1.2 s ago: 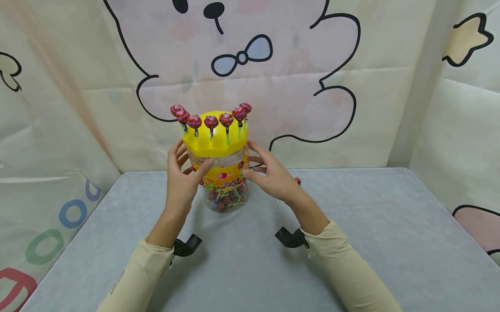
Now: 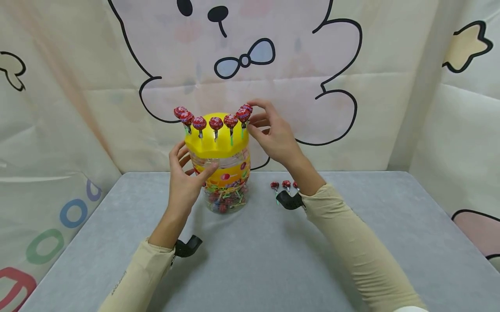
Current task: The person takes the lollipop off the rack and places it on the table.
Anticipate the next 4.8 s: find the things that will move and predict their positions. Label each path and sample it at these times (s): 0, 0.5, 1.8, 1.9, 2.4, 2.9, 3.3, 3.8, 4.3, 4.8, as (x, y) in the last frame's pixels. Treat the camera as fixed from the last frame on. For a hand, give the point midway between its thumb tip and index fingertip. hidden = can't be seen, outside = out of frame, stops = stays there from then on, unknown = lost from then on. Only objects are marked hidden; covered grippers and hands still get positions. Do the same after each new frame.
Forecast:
red lollipop with green stick: (247, 112) (248, 112) (267, 131) (269, 134) (275, 150) (286, 156) (287, 157) (292, 155) (293, 157) (298, 159)
right hand: (251, 114) (250, 111) (268, 128) (270, 132) (276, 149) (286, 153) (288, 153) (293, 152) (294, 153) (299, 156)

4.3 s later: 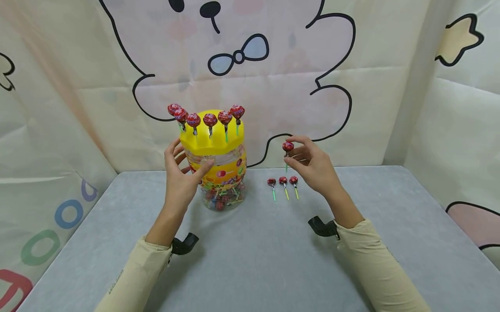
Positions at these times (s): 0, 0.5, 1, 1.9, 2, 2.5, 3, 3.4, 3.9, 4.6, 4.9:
red lollipop with green stick: (287, 153) (293, 155) (297, 161) (303, 173) (303, 175) (306, 181) (308, 186) stops
right hand: (289, 149) (295, 152) (299, 158) (306, 171) (306, 173) (308, 179) (311, 184) (310, 184) (277, 161) (247, 155) (248, 153)

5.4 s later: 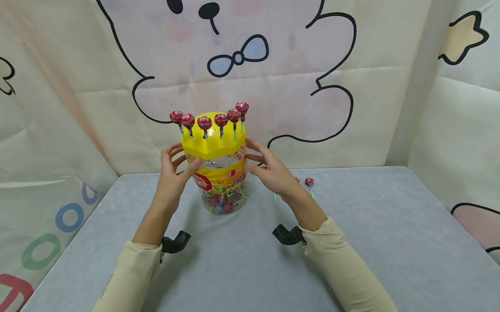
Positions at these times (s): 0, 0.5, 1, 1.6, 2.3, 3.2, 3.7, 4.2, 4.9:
red lollipop with green stick: (242, 114) (242, 114) (242, 114) (242, 114) (242, 114) (239, 104) (254, 107) (274, 127) (299, 143)
right hand: (249, 151) (246, 155) (249, 153) (247, 157) (254, 135) (245, 103) (258, 105) (279, 124) (302, 141)

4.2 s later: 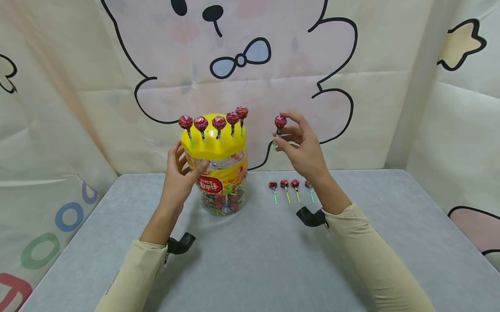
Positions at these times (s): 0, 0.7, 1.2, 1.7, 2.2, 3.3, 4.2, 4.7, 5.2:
red lollipop with green stick: (279, 128) (302, 144) (307, 146) (309, 151) (316, 158) (320, 175) (323, 186) stops
right hand: (281, 125) (303, 143) (309, 144) (311, 148) (319, 156) (322, 174) (325, 186) (325, 186) (321, 170)

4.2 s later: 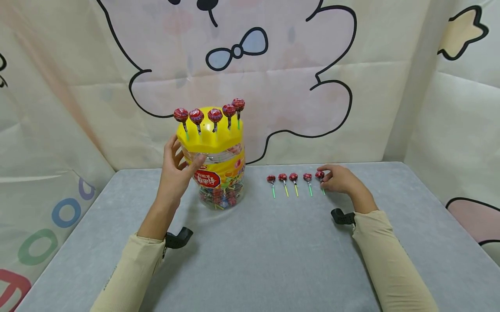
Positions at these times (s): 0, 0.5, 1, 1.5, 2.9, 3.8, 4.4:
red lollipop with green stick: (238, 112) (238, 112) (238, 112) (238, 112) (236, 110) (236, 110) (245, 103)
right hand: (323, 180) (323, 180) (319, 163) (259, 148) (242, 110) (239, 107) (247, 98)

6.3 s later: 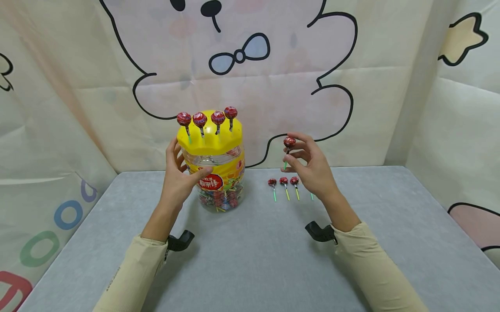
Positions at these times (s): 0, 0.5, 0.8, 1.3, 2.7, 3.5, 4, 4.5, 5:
red lollipop with green stick: (288, 148) (292, 151) (284, 163) (276, 190) (276, 210) stops
right hand: (289, 147) (293, 149) (284, 162) (278, 188) (279, 206) (254, 162) (244, 156) (244, 154) (245, 149)

